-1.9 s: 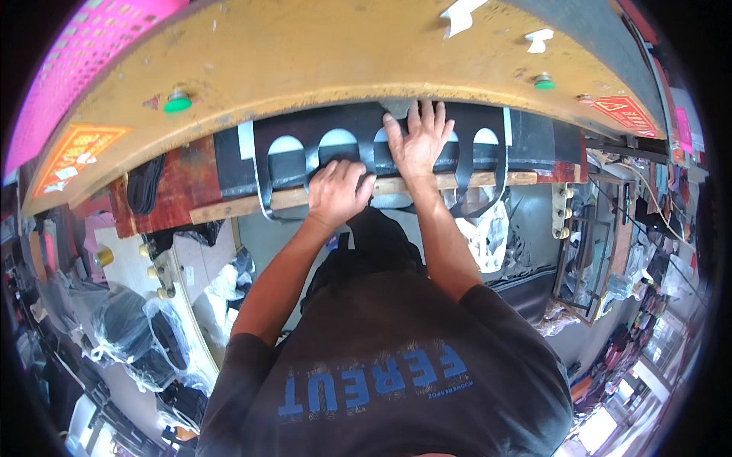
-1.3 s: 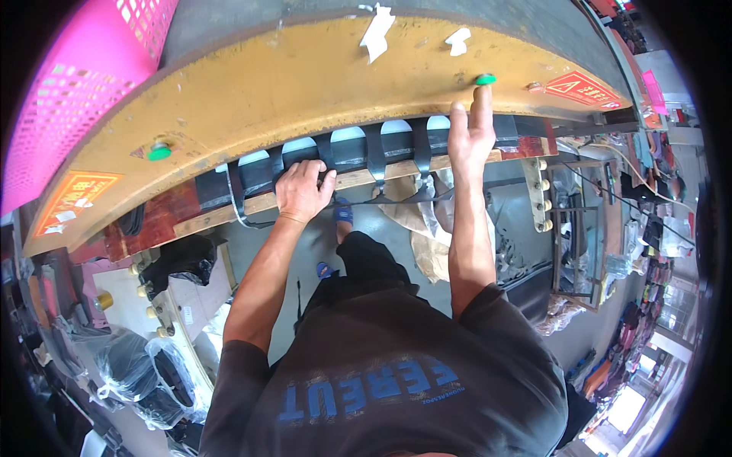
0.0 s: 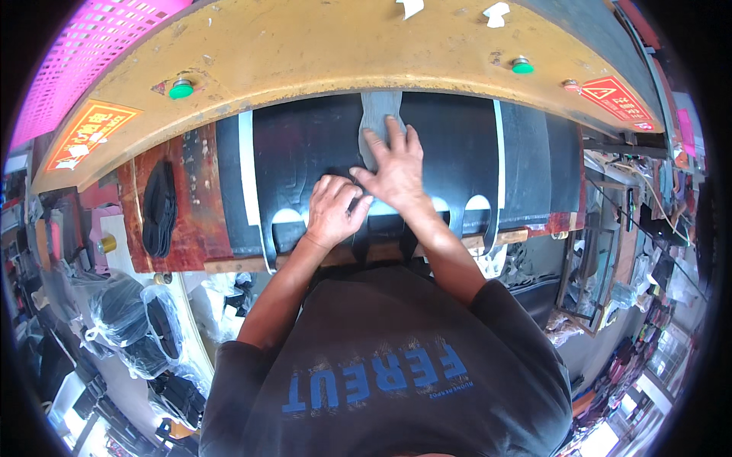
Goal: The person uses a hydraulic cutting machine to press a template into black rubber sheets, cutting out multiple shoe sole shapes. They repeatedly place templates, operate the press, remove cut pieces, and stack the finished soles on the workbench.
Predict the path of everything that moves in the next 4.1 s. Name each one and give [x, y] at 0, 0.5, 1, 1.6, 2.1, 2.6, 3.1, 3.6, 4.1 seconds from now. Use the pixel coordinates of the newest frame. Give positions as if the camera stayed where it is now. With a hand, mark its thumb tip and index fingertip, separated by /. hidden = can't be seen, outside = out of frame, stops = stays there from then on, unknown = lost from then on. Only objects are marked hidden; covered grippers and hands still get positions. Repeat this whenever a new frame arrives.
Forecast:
metal sole-shaped cutting template: [381, 128] [451, 165] [433, 132] hidden hidden [425, 99] [429, 133] [477, 167] [470, 118]
black rubber sheet: [349, 149] [371, 178] [371, 147] [369, 99] [391, 116] [397, 113] [387, 156] [383, 173] [389, 131]
sliding wooden press table with cutting mat: [355, 189] [359, 220] [366, 177] [367, 128] [374, 119] [384, 142] [386, 185] [382, 206] [389, 159]
left hand: [366, 199]/[355, 197] [370, 244]/[361, 245] [379, 217]/[373, 213] [394, 168]/[384, 141] [389, 158]/[379, 130] [395, 182]/[383, 155] [404, 209]/[405, 202] [408, 244]/[409, 238] [410, 204]/[409, 197]
right hand: [360, 170]/[369, 131] [437, 211]/[447, 179] [450, 162]/[461, 143] [489, 108]/[508, 84] [427, 138]/[431, 129] [428, 161]/[434, 157] [410, 178]/[422, 146] [461, 209]/[469, 185] [515, 152]/[520, 141]

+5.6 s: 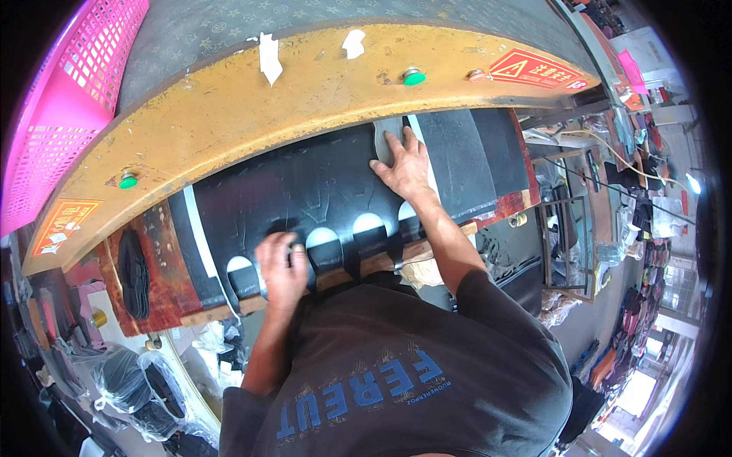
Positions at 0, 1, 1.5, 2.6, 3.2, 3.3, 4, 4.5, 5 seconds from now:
metal sole-shaped cutting template: [389, 137] [470, 194] stops
black rubber sheet: [309, 189] [316, 231] [308, 244] [298, 251] [318, 238] [308, 237] [319, 227] [310, 205] [334, 214]
sliding wooden press table with cutting mat: [320, 211] [327, 244] stops
bunch of black rubber soles: hidden hidden hidden [252, 245] [282, 252] [286, 179] [345, 273] [368, 168] [384, 244]
left hand: [297, 249]/[291, 236] [252, 322]/[255, 328] [250, 325]/[253, 323] [282, 309]/[288, 311] [281, 299]/[301, 306] [290, 315]/[290, 313] [309, 281]/[331, 287] [318, 308]/[316, 300] [366, 282]/[368, 285]
right hand: [377, 165]/[390, 132] [456, 246]/[459, 244] [385, 275]/[378, 259] [290, 272]/[260, 270] [280, 248]/[282, 231] [288, 167]/[297, 158] [372, 289]/[331, 292] [410, 202]/[393, 172] [409, 288]/[372, 274]

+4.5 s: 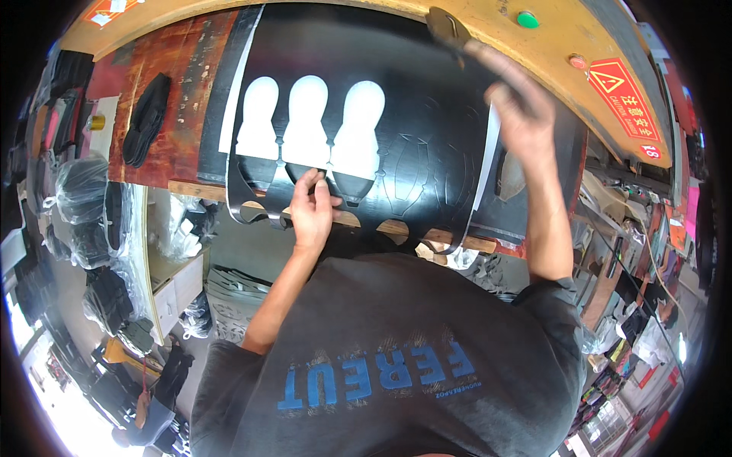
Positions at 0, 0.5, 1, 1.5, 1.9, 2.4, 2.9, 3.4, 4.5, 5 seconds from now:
black rubber sheet: [372, 74] [388, 98] [386, 91] [378, 95] [371, 94] [363, 79] stops
bunch of black rubber soles: [460, 41] [418, 156] [437, 108] [447, 155] [445, 155] [560, 117] [412, 110] [400, 110] [458, 156] [468, 210]
left hand: [317, 176]/[319, 171] [382, 178]/[378, 190] [373, 168]/[377, 187] [396, 197]/[382, 187] [406, 163]/[414, 194] [415, 169]/[399, 131] [368, 122]/[362, 107] [384, 122]/[376, 103] [463, 170]/[449, 155] [478, 199]/[459, 200]
right hand: [482, 96]/[480, 59] [417, 217]/[391, 175] [458, 106]/[459, 105] [457, 208]/[426, 177] [443, 209]/[424, 174] [600, 137]/[599, 112] [474, 113]/[462, 93] [450, 93]/[444, 87] [491, 170]/[464, 155] [482, 226]/[464, 216]

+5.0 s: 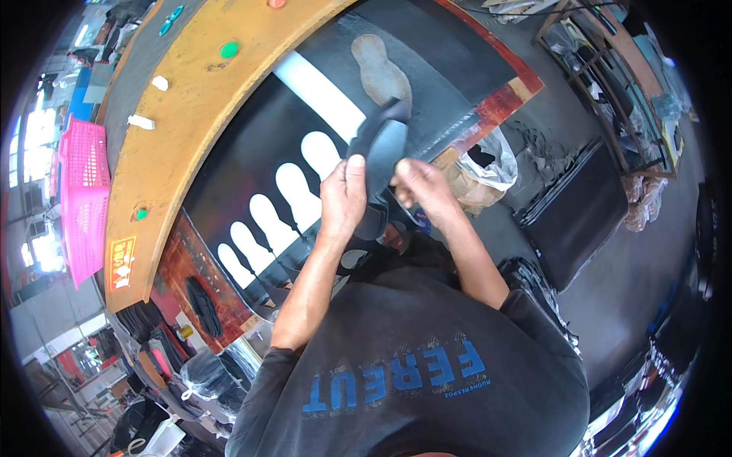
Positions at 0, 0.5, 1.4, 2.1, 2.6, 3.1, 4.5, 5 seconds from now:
black rubber sheet: [263, 160] [263, 160] [263, 160] [263, 160] [263, 160] [263, 160] [263, 160] [275, 180]
bunch of black rubber soles: [375, 166] [415, 183] [282, 228] [200, 298] [193, 301] [209, 300] [202, 312] [205, 304]
left hand: [357, 156]/[367, 167] [386, 156]/[402, 182] [255, 221]/[279, 220] [204, 305]/[202, 312] [189, 312]/[194, 313] [223, 307]/[212, 306] [207, 281]/[193, 274] [268, 292]/[277, 298]
right hand: [396, 161]/[390, 169] [424, 179]/[421, 189] [478, 186]/[478, 191] [438, 241]/[440, 243] [421, 237]/[423, 239] [418, 247]/[420, 246] [426, 239]/[426, 243] [414, 180]/[422, 176]

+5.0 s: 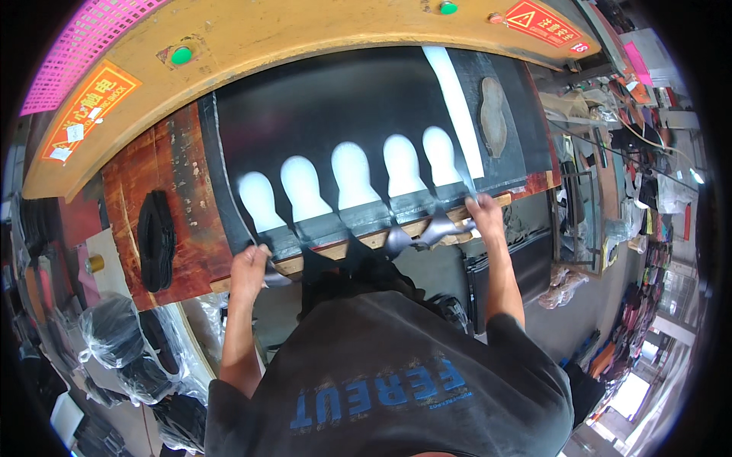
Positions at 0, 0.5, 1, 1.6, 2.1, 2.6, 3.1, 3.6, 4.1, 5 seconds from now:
metal sole-shaped cutting template: [493, 115] [493, 115] [493, 109] [250, 156] [223, 72] [223, 72] [223, 72] [223, 72] [223, 72] [297, 118]
black rubber sheet: [343, 131] [358, 144] [358, 132] [358, 132] [358, 132] [334, 82] [323, 87] [328, 85] [330, 94] [347, 127]
sliding wooden press table with cutting mat: [341, 171] [341, 171] [341, 171] [341, 171] [330, 168] [318, 121] [307, 101] [309, 102] [319, 142] [328, 169]
left hand: [266, 250]/[269, 261] [290, 228]/[276, 198] [306, 207]/[272, 179] [287, 209]/[254, 174] [269, 225]/[258, 215] [257, 149]/[246, 154] [251, 120]/[239, 125] [253, 123]/[243, 133] [262, 170]/[258, 166] [300, 232]/[293, 211]
right hand: [468, 202]/[470, 202] [493, 154]/[499, 151] [491, 109]/[495, 102] [272, 162]/[289, 132] [339, 136]/[344, 127] [365, 90]/[366, 85] [398, 63]/[403, 55] [356, 98]/[359, 97] [338, 130]/[347, 108] [318, 169]/[306, 148]

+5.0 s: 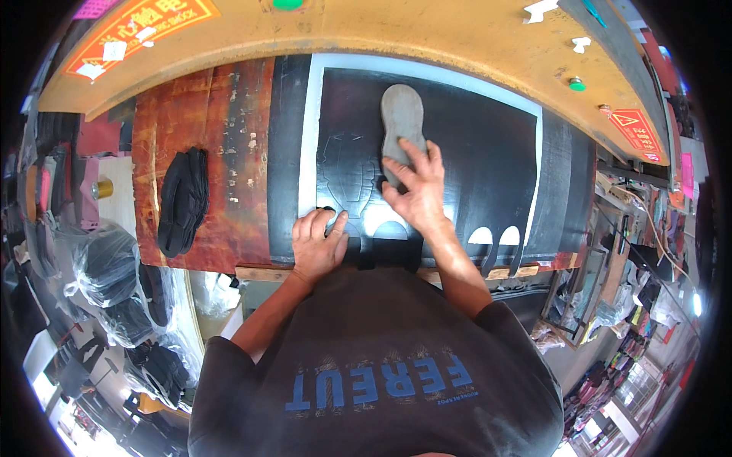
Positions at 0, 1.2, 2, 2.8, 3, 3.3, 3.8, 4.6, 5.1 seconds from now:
metal sole-shaped cutting template: [401, 135] hidden [393, 96] [443, 123] [445, 90] hidden hidden [441, 109] [487, 149]
black rubber sheet: [435, 154] [422, 87] [437, 134] [421, 138] [424, 104] [415, 82] [415, 88] [427, 131] [427, 155]
sliding wooden press table with cutting mat: [400, 189] [416, 104] [412, 167] [406, 175] [414, 139] [415, 115] [428, 111] [415, 169] [414, 185]
left hand: [344, 236]/[346, 215] [385, 129]/[373, 106] [378, 189]/[374, 161] [380, 201]/[379, 175] [402, 183]/[401, 169] [416, 149]/[410, 122] [419, 136]/[414, 112] [421, 195]/[424, 173] [419, 220]/[422, 199]
right hand: [388, 183]/[386, 159] [440, 126]/[444, 129] [378, 142]/[386, 109] [451, 155]/[464, 135] [527, 122]/[539, 118] [548, 100]/[567, 92] [458, 131]/[463, 128] [424, 153]/[435, 123] [470, 185]/[480, 164]

